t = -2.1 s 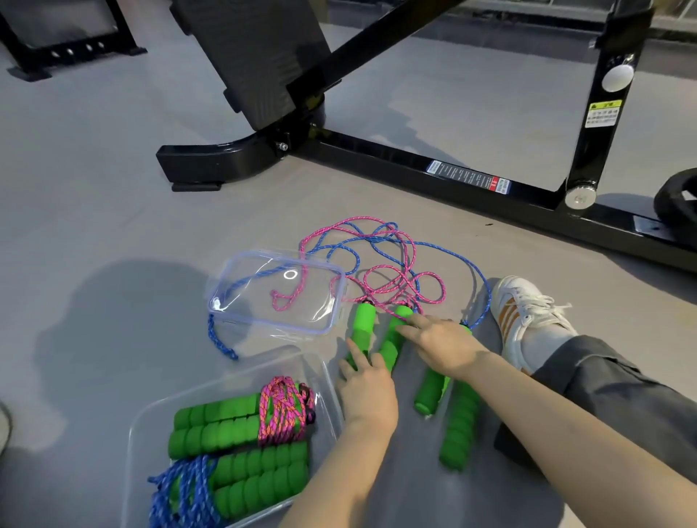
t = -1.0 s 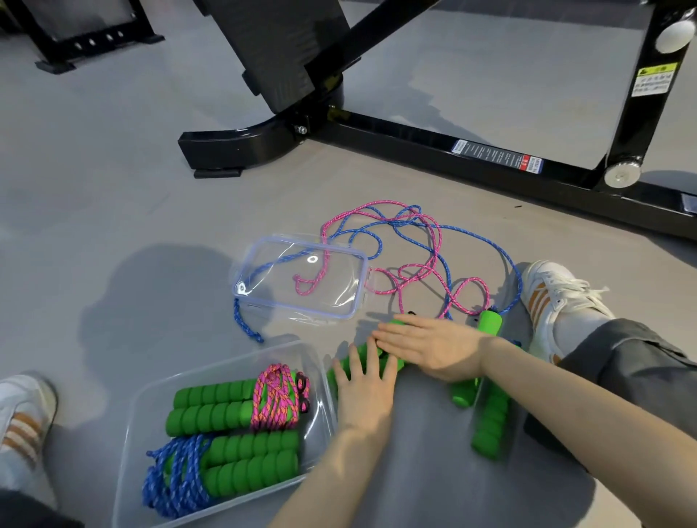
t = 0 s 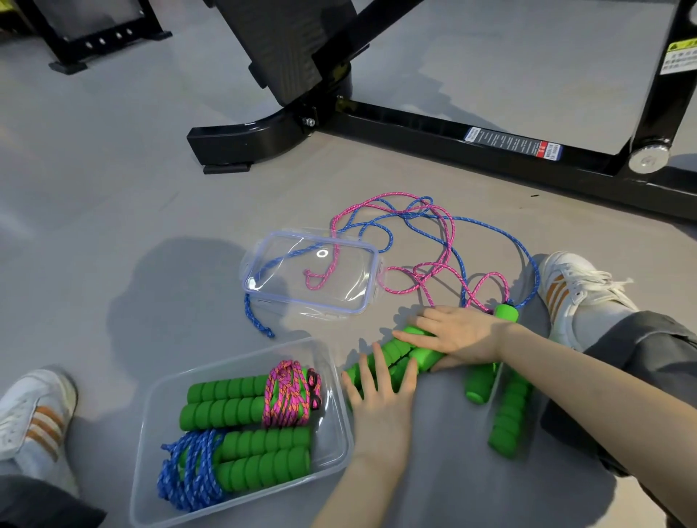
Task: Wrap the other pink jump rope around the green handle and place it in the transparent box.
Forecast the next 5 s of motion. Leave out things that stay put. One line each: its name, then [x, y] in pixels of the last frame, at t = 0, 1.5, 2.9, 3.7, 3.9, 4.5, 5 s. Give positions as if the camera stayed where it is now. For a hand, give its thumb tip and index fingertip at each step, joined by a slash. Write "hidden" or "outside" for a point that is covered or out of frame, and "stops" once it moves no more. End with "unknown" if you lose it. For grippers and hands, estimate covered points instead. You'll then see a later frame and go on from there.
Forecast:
pink jump rope with green handles: [401, 354] [413, 353] [209, 254] outside outside outside outside
left hand: [398, 394]/[409, 361] [400, 398]/[417, 360] [76, 303]/[167, 276] outside outside outside outside
right hand: [424, 363]/[395, 322] [436, 357]/[409, 317] [353, 264]/[316, 222] [336, 191]/[360, 225] [401, 225]/[414, 235] unknown

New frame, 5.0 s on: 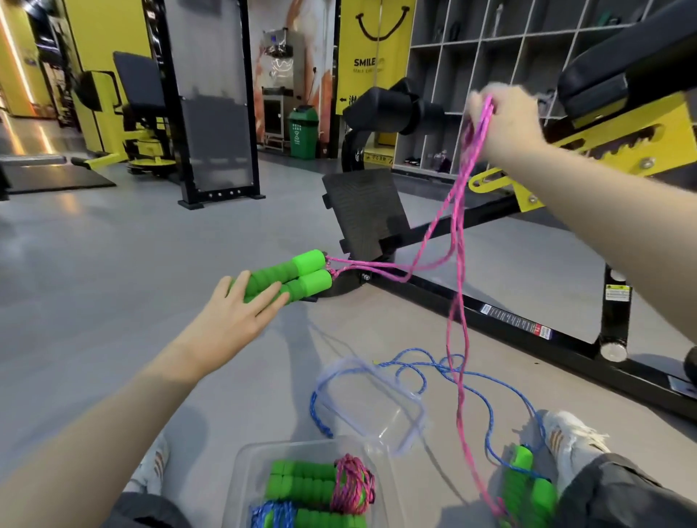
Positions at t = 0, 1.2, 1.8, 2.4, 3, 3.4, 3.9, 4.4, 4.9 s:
pink jump rope with green handles: [289, 279] [400, 271] [359, 267] [350, 326] [403, 337] [370, 297] [319, 285] [396, 340] [398, 307]
left hand: [258, 300]/[276, 287] [350, 304]/[386, 284] [325, 304]/[353, 280] [303, 342]/[337, 334] [353, 356]/[380, 346] [326, 328]/[351, 311] [279, 317]/[305, 297] [344, 355]/[370, 350] [349, 335]/[373, 319]
right hand: [472, 103]/[469, 121] [458, 232]/[445, 241] [387, 313]/[387, 327] [387, 318]/[397, 332] [405, 279]/[413, 294] [401, 303]/[400, 318] [400, 345]/[389, 351] [403, 270]/[405, 279] [423, 291]/[400, 301]

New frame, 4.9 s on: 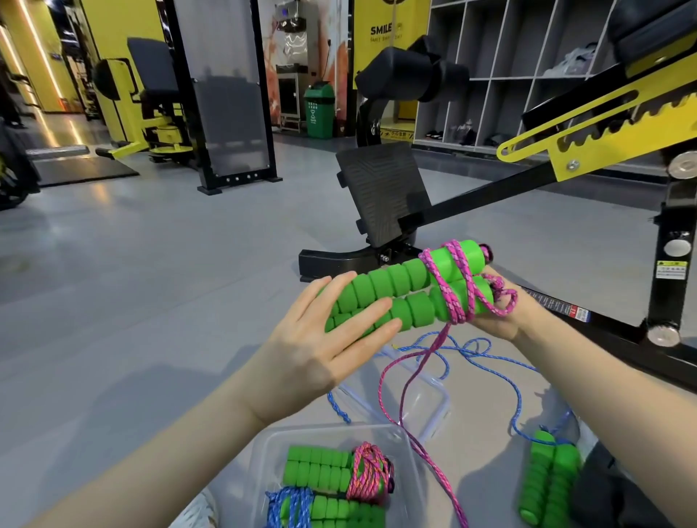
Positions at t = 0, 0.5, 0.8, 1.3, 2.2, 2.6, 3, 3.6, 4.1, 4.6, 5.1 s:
pink jump rope with green handles: [414, 292] [336, 249] [300, 254] [360, 321] [360, 273] [364, 288] [370, 319] [434, 316] [379, 297] [345, 296] [408, 346]
left hand: [359, 323]/[386, 305] [302, 290]/[322, 263] [277, 292]/[292, 268] [310, 335]/[343, 329] [311, 306]/[341, 285] [314, 313]/[344, 298] [326, 335]/[349, 328] [380, 336]/[401, 324] [337, 317]/[360, 308] [303, 319]/[326, 307] [358, 361]/[381, 356]
right hand: [443, 272]/[417, 284] [408, 306]/[396, 329] [420, 308]/[414, 334] [431, 189]/[425, 222] [406, 313]/[389, 328] [406, 345]/[400, 351] [434, 294]/[437, 307] [470, 294]/[437, 283] [421, 329]/[403, 342] [411, 336]/[410, 353] [421, 251]/[427, 268]

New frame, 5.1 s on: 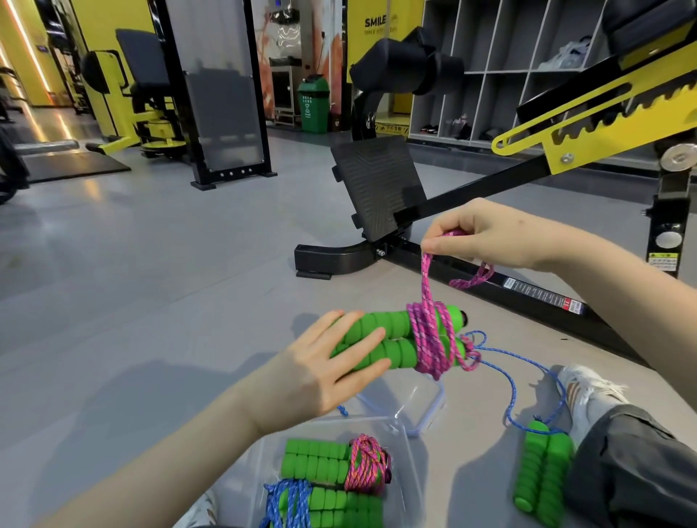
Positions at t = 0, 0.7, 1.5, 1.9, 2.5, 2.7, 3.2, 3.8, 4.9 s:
pink jump rope with green handles: [404, 339] [398, 286] [372, 273] [384, 282] [386, 284] [386, 285] [389, 291] [390, 285] [387, 296]
left hand: [355, 354]/[378, 348] [349, 319]/[375, 298] [333, 310]/[355, 287] [336, 319]/[366, 298] [348, 315]/[365, 304] [349, 318]/[365, 307] [351, 325]/[368, 311] [355, 320]/[369, 308] [353, 323]/[364, 316]
right hand: [417, 244]/[423, 260] [434, 307]/[450, 327] [426, 319]/[414, 307] [422, 281]/[423, 290] [412, 259]/[425, 269] [414, 262]/[425, 271] [423, 266]/[430, 270] [420, 252]/[428, 264] [416, 270]/[422, 273]

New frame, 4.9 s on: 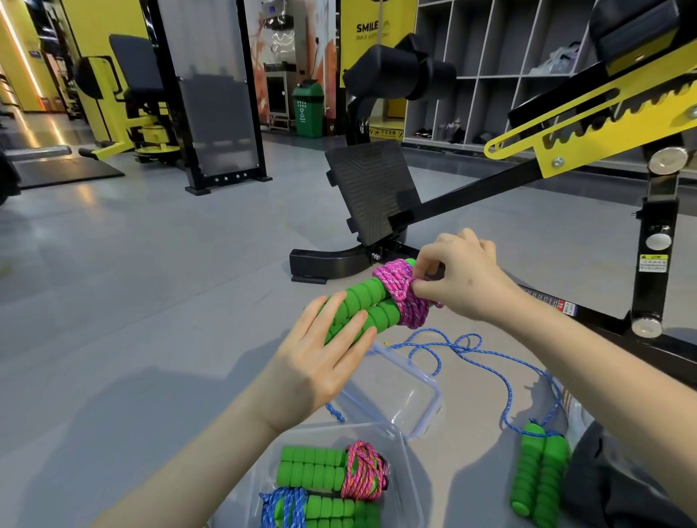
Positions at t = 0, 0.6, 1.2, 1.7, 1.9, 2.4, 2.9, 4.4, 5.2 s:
pink jump rope with green handles: [381, 302] [374, 286] [373, 295] [365, 288] [360, 275] [354, 273] [376, 286] [311, 456] [325, 508]
left hand: [347, 329]/[359, 322] [335, 322]/[353, 309] [339, 328]/[352, 316] [329, 323]/[346, 308] [328, 315]/[343, 297] [318, 313]/[334, 294] [344, 328]/[359, 307] [300, 474]/[316, 457] outside/[320, 518]
right hand: [410, 275]/[415, 278] [395, 266]/[403, 270] [401, 282]/[415, 286] [395, 281]/[399, 289] [404, 286]/[399, 269] [418, 257]/[430, 257] [416, 255]/[425, 255] [386, 454]/[363, 433] [383, 519]/[368, 488]

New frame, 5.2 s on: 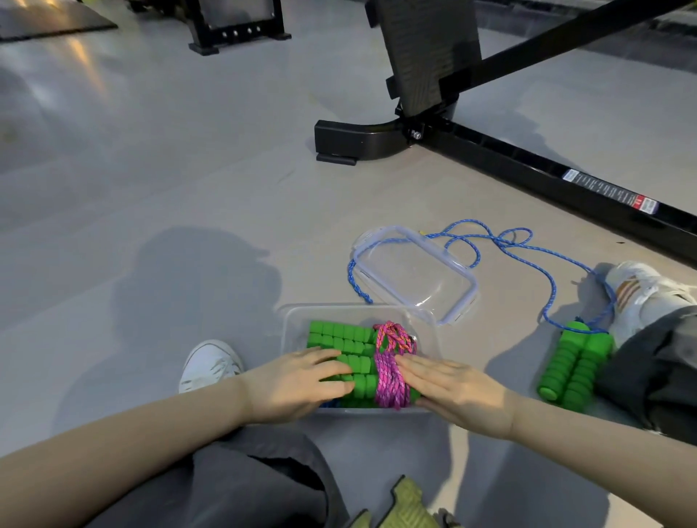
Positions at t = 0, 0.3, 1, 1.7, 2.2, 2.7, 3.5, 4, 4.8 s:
pink jump rope with green handles: [368, 380] [373, 385] [382, 376] stops
transparent plastic box: [359, 360] [359, 360] [365, 362] [366, 361] [361, 363] [364, 362] [371, 345] [366, 341] [397, 332]
left hand: [323, 393]/[349, 383] [327, 406]/[350, 381] [318, 393]/[355, 364] [334, 423]/[352, 381] [337, 409]/[366, 389] [304, 350]/[304, 352] [304, 384]/[317, 389] [310, 361]/[306, 372] [309, 381]/[306, 375]
right hand: [414, 391]/[399, 363] [419, 416]/[406, 365] [422, 392]/[408, 359] [440, 374]/[407, 360] [460, 329]/[424, 320] [408, 340]/[401, 316] [393, 348]/[407, 343] [379, 369]/[394, 332] [467, 349]/[420, 314]

